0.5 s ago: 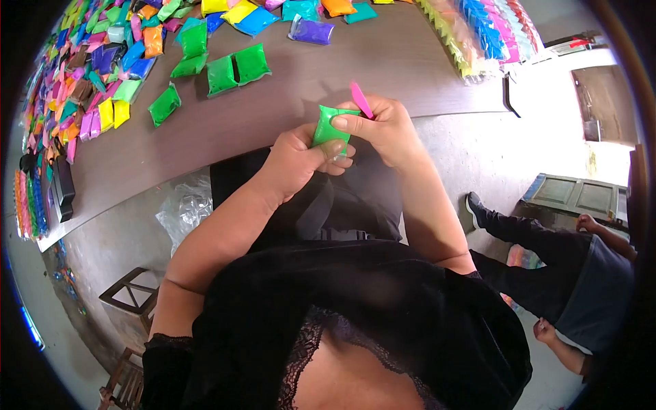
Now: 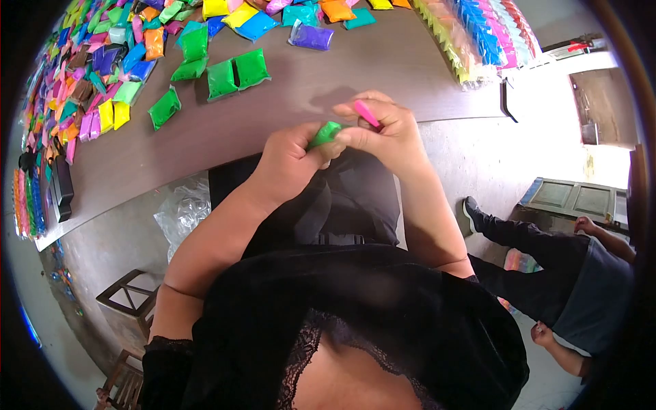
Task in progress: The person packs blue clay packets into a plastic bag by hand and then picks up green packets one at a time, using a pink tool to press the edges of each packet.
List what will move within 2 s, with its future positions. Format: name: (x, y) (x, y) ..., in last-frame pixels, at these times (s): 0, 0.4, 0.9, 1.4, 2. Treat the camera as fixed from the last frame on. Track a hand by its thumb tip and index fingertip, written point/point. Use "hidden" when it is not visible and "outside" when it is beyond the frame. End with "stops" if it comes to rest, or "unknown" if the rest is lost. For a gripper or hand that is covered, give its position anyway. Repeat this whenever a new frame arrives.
green clay packet: (325, 134) (332, 141) (342, 158) (329, 144) (328, 142)
pink plastic tool: (367, 114) (356, 121) (368, 104) (389, 96) (390, 89)
left hand: (337, 148)/(338, 140) (337, 153)/(333, 152) (346, 167)/(350, 163) (326, 144)/(342, 140) (330, 145)/(338, 143)
right hand: (339, 131)/(339, 115) (333, 138)/(332, 128) (350, 120)/(335, 123) (364, 103)/(352, 98) (372, 93)/(357, 95)

